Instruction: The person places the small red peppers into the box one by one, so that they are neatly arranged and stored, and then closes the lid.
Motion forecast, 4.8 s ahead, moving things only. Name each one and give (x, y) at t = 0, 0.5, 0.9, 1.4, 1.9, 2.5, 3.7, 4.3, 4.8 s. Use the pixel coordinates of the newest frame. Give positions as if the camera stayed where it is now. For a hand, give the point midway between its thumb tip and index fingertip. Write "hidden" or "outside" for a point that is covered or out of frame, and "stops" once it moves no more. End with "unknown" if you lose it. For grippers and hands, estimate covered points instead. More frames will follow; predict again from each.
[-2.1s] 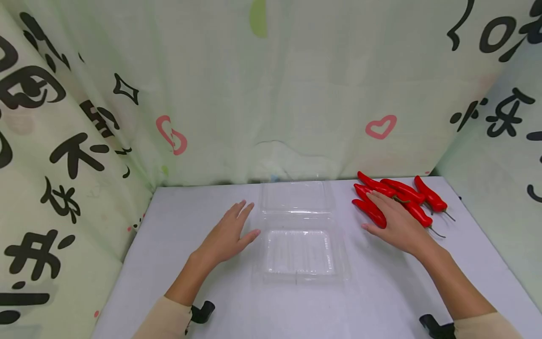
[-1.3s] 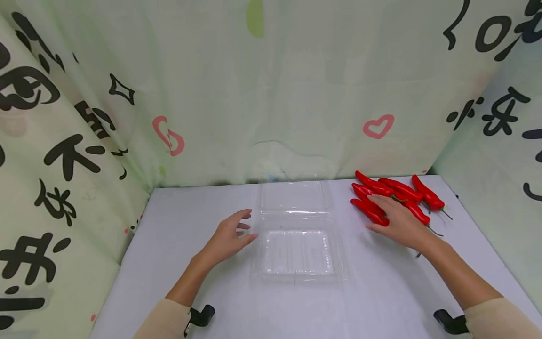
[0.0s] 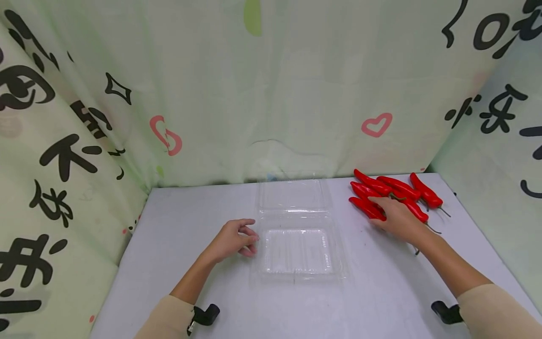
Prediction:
small red pepper: (369, 209) (369, 209) (367, 210) (367, 211) (367, 211) (371, 208) (354, 205) (335, 214) (318, 222)
right hand: (374, 211) (373, 214) (372, 215) (371, 214) (372, 214) (377, 211) (361, 208) (343, 216) (326, 224)

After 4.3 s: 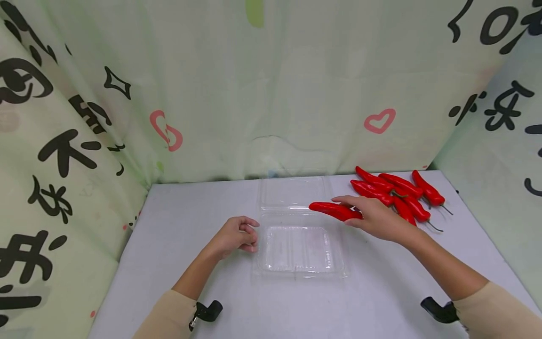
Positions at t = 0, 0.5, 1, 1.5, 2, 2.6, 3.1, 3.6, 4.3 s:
small red pepper: (337, 211) (320, 219) (307, 226) (298, 234) (294, 243) (293, 256) (291, 258) (290, 264) (290, 264)
right hand: (344, 213) (328, 222) (316, 228) (307, 236) (303, 245) (304, 256) (302, 259) stops

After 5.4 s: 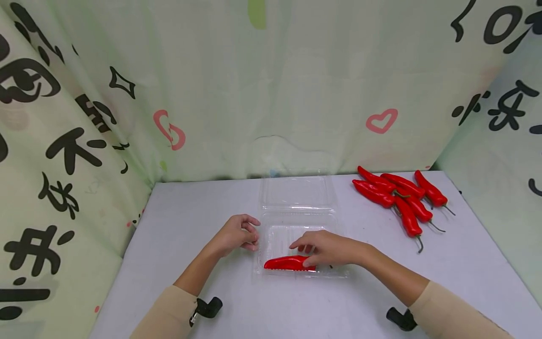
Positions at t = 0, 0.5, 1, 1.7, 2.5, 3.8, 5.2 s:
right hand: (304, 256) (311, 245) (325, 229) (362, 211) (398, 206) (411, 219) (407, 218)

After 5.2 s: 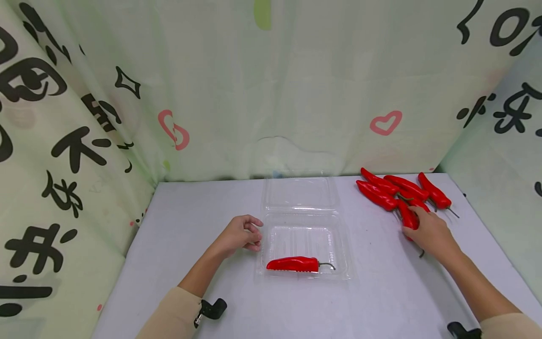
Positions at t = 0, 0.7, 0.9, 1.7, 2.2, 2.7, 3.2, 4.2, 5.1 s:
small red pepper: (409, 218) (410, 218) (411, 218) (418, 216) (419, 209) (408, 206) (385, 206) (342, 210) (310, 220)
right hand: (410, 220) (412, 222) (413, 221) (422, 218) (423, 211) (408, 207) (388, 207) (351, 213) (319, 223)

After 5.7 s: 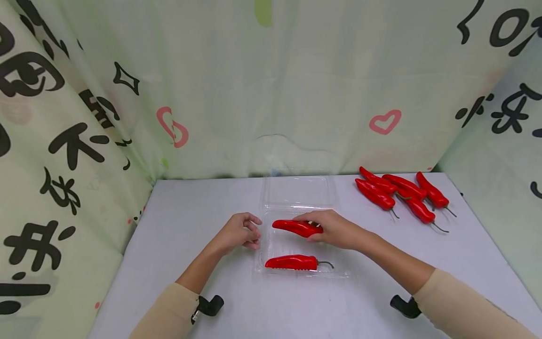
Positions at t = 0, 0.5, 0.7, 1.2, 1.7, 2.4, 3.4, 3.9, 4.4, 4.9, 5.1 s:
small red pepper: (299, 228) (293, 238) (291, 241) (291, 245) stops
right hand: (307, 230) (302, 239) (301, 242) (300, 245) (299, 247) (298, 248) (298, 247) (298, 247) (305, 241) (325, 228) (332, 225)

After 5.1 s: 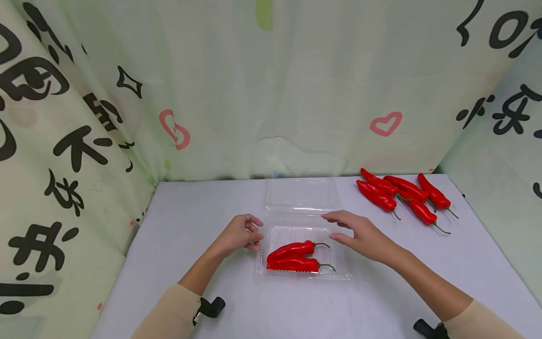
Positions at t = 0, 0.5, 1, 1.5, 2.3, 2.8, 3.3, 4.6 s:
right hand: (333, 227) (355, 211) (373, 197) (383, 194) (381, 193) (378, 195) (380, 195) (376, 197)

